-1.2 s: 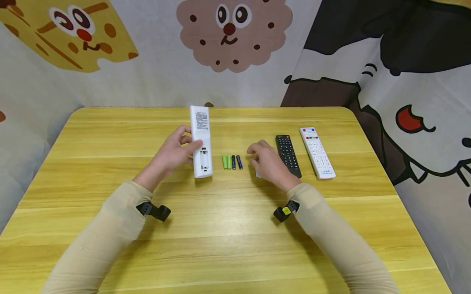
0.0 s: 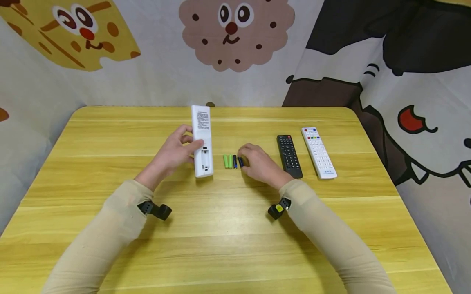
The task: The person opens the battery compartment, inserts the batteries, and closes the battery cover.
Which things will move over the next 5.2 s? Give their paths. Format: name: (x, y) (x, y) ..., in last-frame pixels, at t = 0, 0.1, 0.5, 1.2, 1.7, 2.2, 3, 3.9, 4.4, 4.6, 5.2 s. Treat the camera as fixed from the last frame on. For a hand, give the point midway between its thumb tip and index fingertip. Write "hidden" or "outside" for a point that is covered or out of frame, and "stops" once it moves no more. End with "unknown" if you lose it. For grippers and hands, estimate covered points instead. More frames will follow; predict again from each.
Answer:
blue and black battery: (241, 162) (241, 162) (241, 162) (241, 161) (238, 160) (235, 160) (226, 161) (219, 158) (216, 158) stops
right hand: (241, 163) (241, 163) (241, 164) (240, 162) (236, 162) (233, 162) (225, 162) (218, 160) (213, 160) stops

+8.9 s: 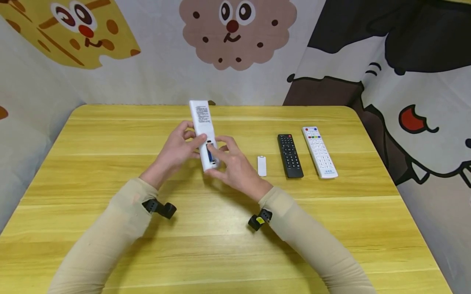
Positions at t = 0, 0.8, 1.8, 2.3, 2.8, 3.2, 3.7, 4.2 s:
right hand: (208, 158) (220, 158) (232, 161) (233, 163) (233, 163) (234, 163) (234, 163) (230, 160)

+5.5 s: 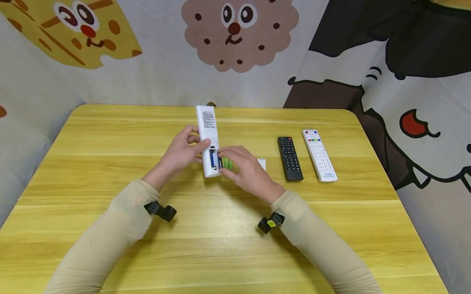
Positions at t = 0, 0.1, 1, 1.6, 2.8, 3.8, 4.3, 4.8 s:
right hand: (218, 163) (217, 163) (218, 167) (217, 166) (219, 162) (223, 161) (228, 161) (234, 162)

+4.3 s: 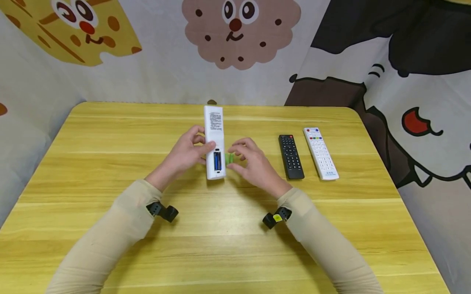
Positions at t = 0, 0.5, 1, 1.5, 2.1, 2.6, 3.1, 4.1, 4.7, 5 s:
white battery cover: (263, 163) (263, 163) (263, 163) (263, 163) (262, 164) (262, 166) (262, 167) (260, 166) (254, 165) (251, 164)
right hand: (229, 159) (235, 161) (242, 160) (249, 161) (255, 165) (256, 169) (257, 170) (256, 170) (250, 165) (248, 164)

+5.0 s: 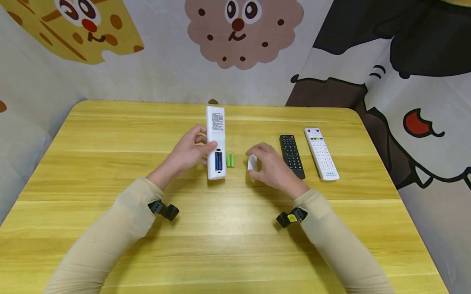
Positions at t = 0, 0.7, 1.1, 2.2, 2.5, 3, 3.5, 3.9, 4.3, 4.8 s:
white battery cover: (252, 163) (243, 163) (239, 163) (224, 161) (223, 161) (221, 163) stops
right hand: (249, 164) (240, 164) (235, 163) (222, 159) (220, 159) stops

